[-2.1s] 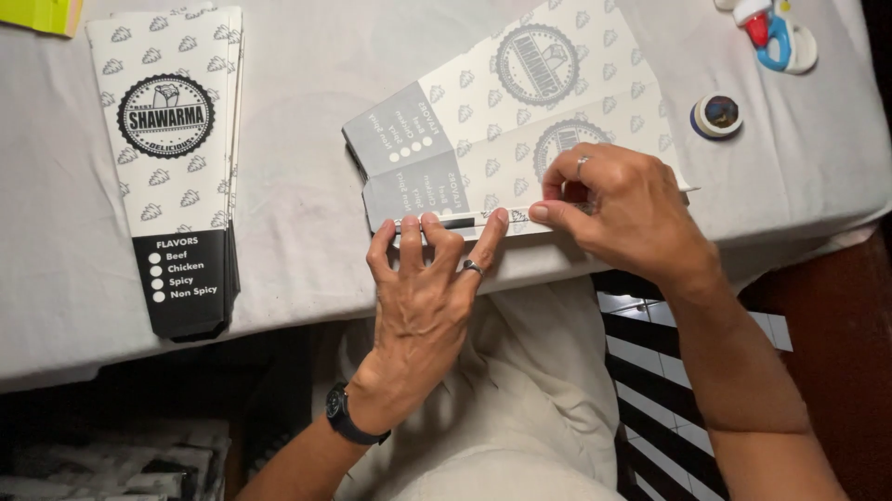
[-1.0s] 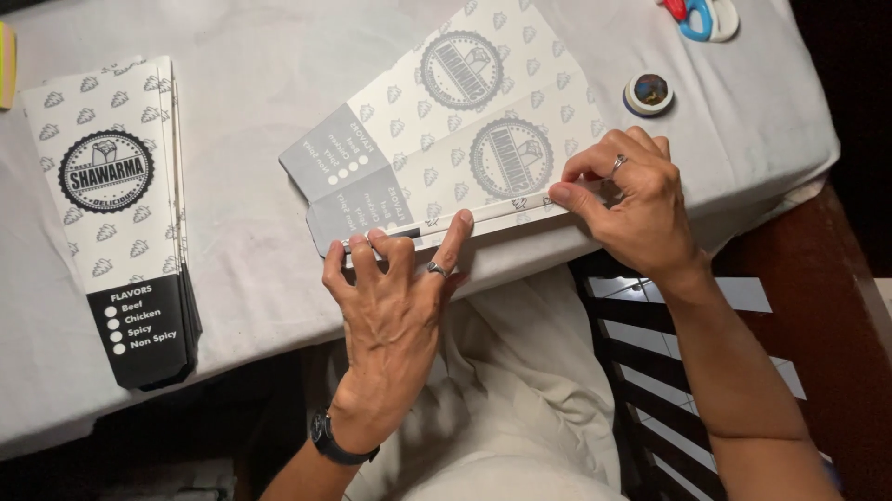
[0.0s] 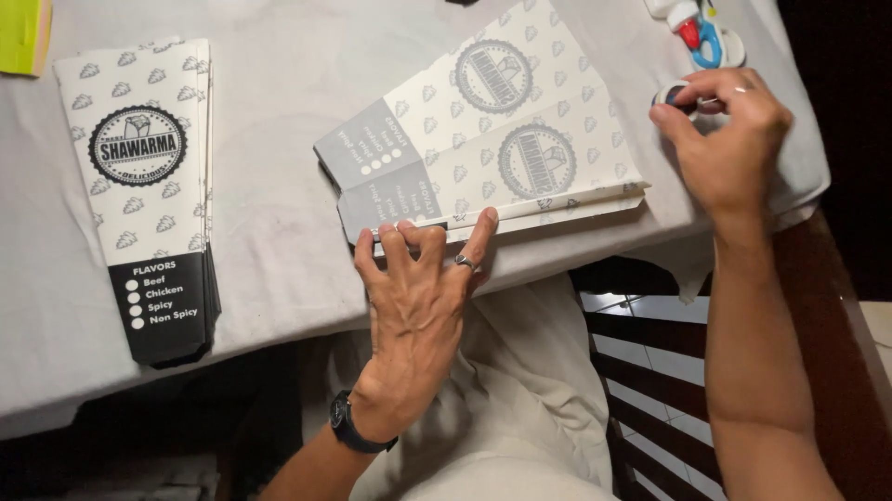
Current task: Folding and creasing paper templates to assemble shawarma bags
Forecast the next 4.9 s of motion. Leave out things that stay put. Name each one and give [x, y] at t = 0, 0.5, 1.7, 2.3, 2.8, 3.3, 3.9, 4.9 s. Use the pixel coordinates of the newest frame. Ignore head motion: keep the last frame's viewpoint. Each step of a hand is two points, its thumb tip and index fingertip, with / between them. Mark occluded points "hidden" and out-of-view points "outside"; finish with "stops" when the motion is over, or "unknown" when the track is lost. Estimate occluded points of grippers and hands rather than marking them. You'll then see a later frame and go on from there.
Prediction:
printed shawarma paper bag template: [488, 142] [485, 134] [478, 135] [470, 135] [473, 139] stops
small round white jar with dark top: [673, 99] [620, 189] [554, 198] [437, 220] [423, 217] hidden hidden [283, 238]
left hand: [418, 273]/[493, 210] [421, 276]/[491, 208] [481, 258]/[480, 204] [474, 258]/[420, 214] [473, 259]/[435, 211] [480, 231]/[464, 215] [450, 240]/[446, 217] [389, 240]/[389, 249]
right hand: [653, 109]/[675, 100] [613, 201]/[618, 179] [547, 211]/[551, 191] [429, 242]/[419, 193] [425, 240]/[421, 176] [496, 234]/[491, 212] [497, 234]/[492, 214] [489, 215]/[491, 210]

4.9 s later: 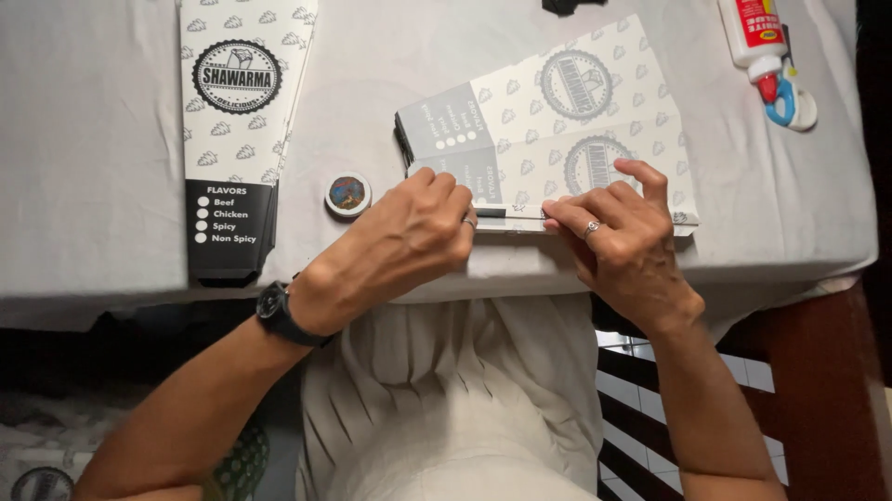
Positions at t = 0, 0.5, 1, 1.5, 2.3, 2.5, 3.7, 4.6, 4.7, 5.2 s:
printed shawarma paper bag template: [552, 139] [554, 135] [569, 63] [536, 120] [544, 149] [543, 148] [556, 148] [552, 155] stops
left hand: [445, 217]/[444, 226] [511, 242]/[510, 223] [505, 245]/[492, 219] [537, 229]/[499, 175] [532, 226]/[494, 186] [508, 209]/[490, 189] [459, 151]/[459, 166] [468, 173]/[475, 192] [476, 179]/[490, 181] [560, 271]/[546, 177]
right hand: [547, 213]/[550, 209] [554, 200]/[554, 203] [597, 133]/[601, 145] [536, 135]/[542, 140] [535, 183]/[537, 185] [530, 178]/[535, 188] [624, 203]/[620, 210] [633, 211]/[639, 208] [642, 209]/[635, 206] [595, 195]/[575, 188]

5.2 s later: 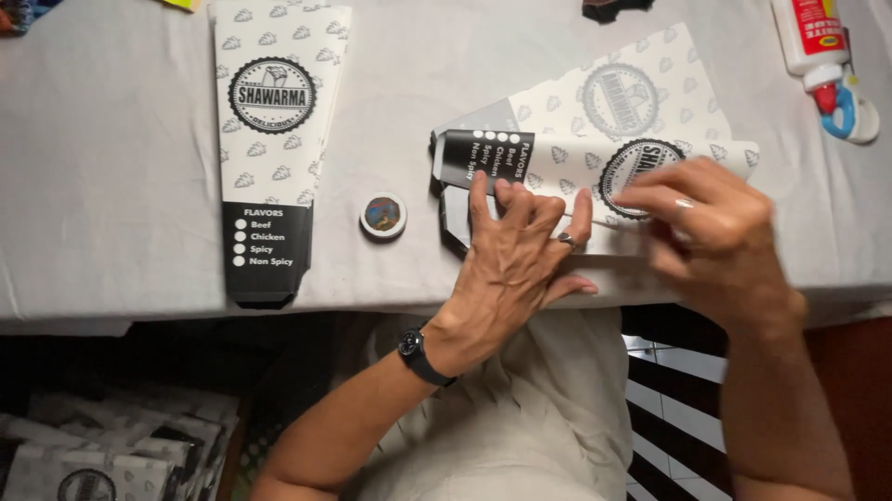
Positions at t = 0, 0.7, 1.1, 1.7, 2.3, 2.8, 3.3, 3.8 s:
printed shawarma paper bag template: [592, 173] [590, 176] [614, 176] [588, 176] [587, 176] [597, 196] [589, 178] [586, 176]
small round white jar with dark top: [383, 216] [552, 160] [450, 144] [668, 140] [705, 146] [719, 160] [733, 175] [718, 229]
left hand: [595, 289]/[585, 194] [596, 298]/[562, 226] [600, 293]/[588, 219] [599, 296]/[586, 193] [596, 296]/[586, 193] [595, 288]/[580, 208] [598, 294]/[587, 197] [597, 295]/[586, 196]
right hand: [638, 216]/[617, 209] [590, 175]/[544, 155] [478, 145]/[433, 135] [667, 159]/[651, 132] [697, 158]/[683, 133] [462, 157]/[429, 150] [726, 185]/[724, 152] [715, 244]/[708, 214]

